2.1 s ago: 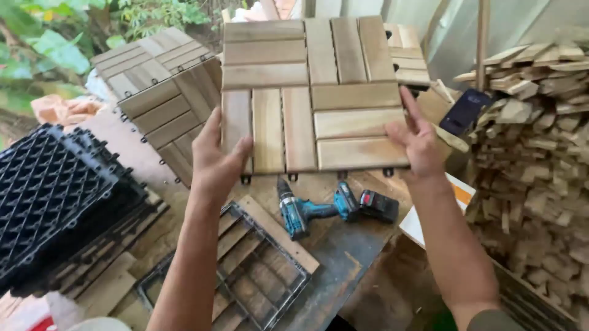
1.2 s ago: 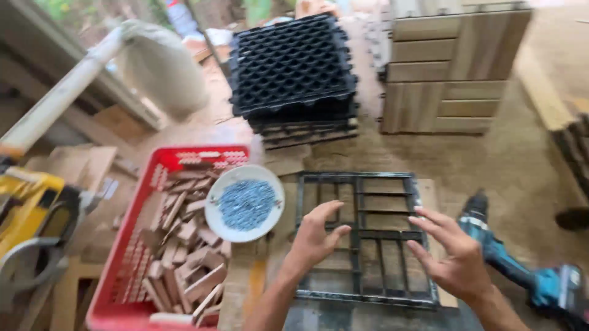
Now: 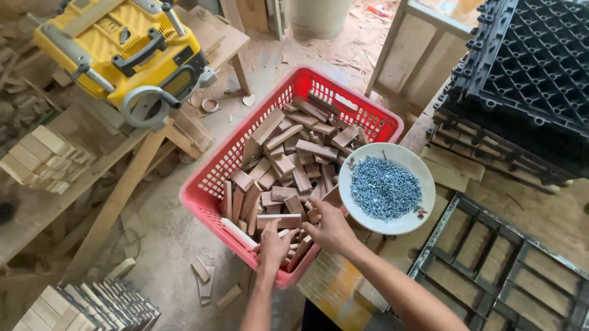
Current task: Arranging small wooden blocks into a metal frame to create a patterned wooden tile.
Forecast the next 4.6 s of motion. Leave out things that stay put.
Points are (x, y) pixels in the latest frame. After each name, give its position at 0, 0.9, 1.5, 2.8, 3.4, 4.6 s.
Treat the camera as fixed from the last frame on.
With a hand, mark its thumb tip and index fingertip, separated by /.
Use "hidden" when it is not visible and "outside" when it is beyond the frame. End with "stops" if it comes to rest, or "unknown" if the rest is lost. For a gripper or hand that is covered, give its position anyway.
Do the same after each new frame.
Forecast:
bundle of wooden slats: hidden hidden (279, 172) (282, 185) (278, 193) (266, 184)
left hand: (297, 231)/(281, 220) (300, 163)/(268, 161) (284, 185)/(272, 180) (287, 178)/(276, 176) (289, 183)/(280, 171) (287, 185)/(267, 172)
right hand: (303, 227)/(307, 200) (301, 163)/(313, 147) (296, 160)/(314, 146) (273, 182)/(286, 183) (282, 196)/(285, 193) (260, 203)/(270, 162)

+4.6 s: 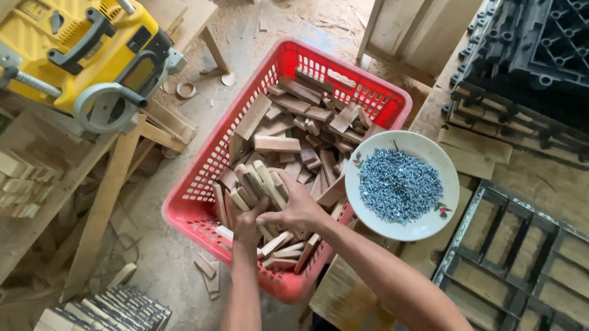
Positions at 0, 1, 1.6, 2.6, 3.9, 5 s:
bundle of wooden slats: (260, 188) (368, 281) (361, 287) (377, 270) (381, 261) (381, 261)
left hand: (286, 192)/(260, 178) (383, 325)/(363, 264) (383, 317)/(366, 283) (337, 293)/(296, 240) (326, 142)/(313, 102) (328, 163)/(303, 144)
right hand: (258, 224)/(263, 170) (366, 309)/(369, 258) (364, 300)/(369, 274) (377, 310)/(377, 257) (341, 147)/(332, 103) (354, 143)/(338, 129)

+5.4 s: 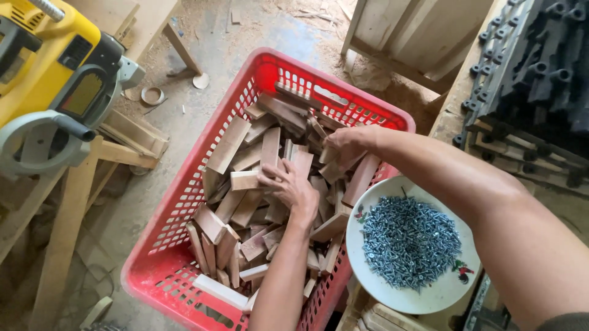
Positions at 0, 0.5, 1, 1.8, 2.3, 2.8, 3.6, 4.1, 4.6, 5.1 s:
bundle of wooden slats: hidden (299, 147) (266, 213) (243, 278) (291, 324) outside outside outside outside outside
left hand: (291, 172)/(283, 160) (288, 179)/(278, 169) (274, 227)/(252, 214) (229, 319)/(208, 275) outside/(232, 260) outside outside outside outside outside
right hand: (342, 179)/(330, 166) (306, 148)/(312, 117) (250, 198)/(259, 190) (284, 297)/(279, 220) outside/(281, 269) outside outside outside outside outside

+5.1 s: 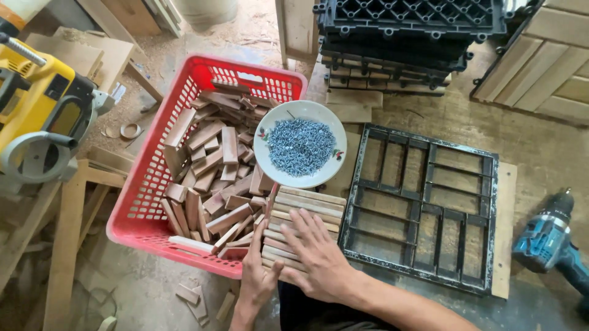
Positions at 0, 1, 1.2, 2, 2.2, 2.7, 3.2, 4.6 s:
bundle of wooden slats: (293, 250) (304, 260) stops
golden-brown wooden slat: hidden (370, 183) (384, 185) (378, 185) (378, 182) (366, 154) (371, 155) (374, 153)
left hand: (282, 260)/(263, 221) (364, 181)/(352, 144) (382, 171)/(381, 137) (376, 167)/(380, 142) (376, 165)/(378, 138) (351, 166)/(358, 145) (369, 181)/(370, 145) (338, 266)/(312, 210)
right hand: (281, 272)/(281, 227) (385, 186)/(374, 183) (385, 201)/(374, 206) (382, 203)/(385, 171) (380, 200)/(388, 168) (349, 168)/(367, 162) (371, 194)/(369, 139) (403, 184)/(391, 181)

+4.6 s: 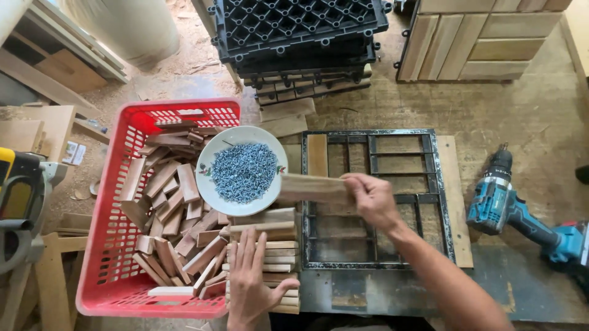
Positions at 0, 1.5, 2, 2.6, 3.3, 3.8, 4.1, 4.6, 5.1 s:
streaked wooden slat: (316, 189) (397, 142) (397, 142) (370, 167) (377, 161) (401, 140) stops
left hand: (303, 282)/(264, 234) (354, 186)/(341, 156) (338, 201)/(328, 170) (399, 228)/(361, 155) (347, 146)/(350, 165) (386, 148)/(387, 126) (381, 152)/(385, 129) (375, 161)/(381, 127) (376, 158)/(381, 129)
right hand: (348, 183)/(339, 182) (392, 151)/(385, 141) (391, 153)/(386, 145) (366, 157)/(370, 140) (395, 156)/(383, 164) (415, 152)/(411, 135) (412, 155)/(407, 139) (411, 152)/(404, 139) (410, 154)/(404, 143)

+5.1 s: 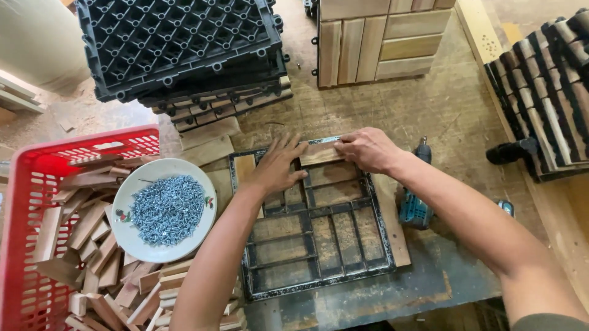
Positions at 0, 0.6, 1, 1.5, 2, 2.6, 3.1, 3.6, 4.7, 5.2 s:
brown wooden slat: hidden hidden hidden (224, 247) (230, 238) (290, 205) (298, 196) (291, 176) (291, 183) (292, 184)
pale wooden slat: hidden hidden hidden hidden hidden hidden hidden (212, 249) (216, 259) (222, 237)
left hand: (308, 172)/(309, 141) (311, 172)/(307, 142) (296, 175)/(299, 137) (213, 265)/(211, 241) (233, 251)/(229, 236) (289, 240)/(286, 206) (280, 252)/(266, 219) (226, 267)/(218, 254) (224, 258)/(213, 254) (224, 230)/(214, 226)
right hand: (345, 159)/(337, 149) (351, 168)/(340, 144) (349, 188)/(341, 148) (232, 259)/(229, 249) (239, 242)/(236, 234) (300, 199)/(291, 173) (299, 190)/(301, 157) (279, 175)/(291, 158) (272, 191)/(270, 158) (294, 221)/(275, 171)

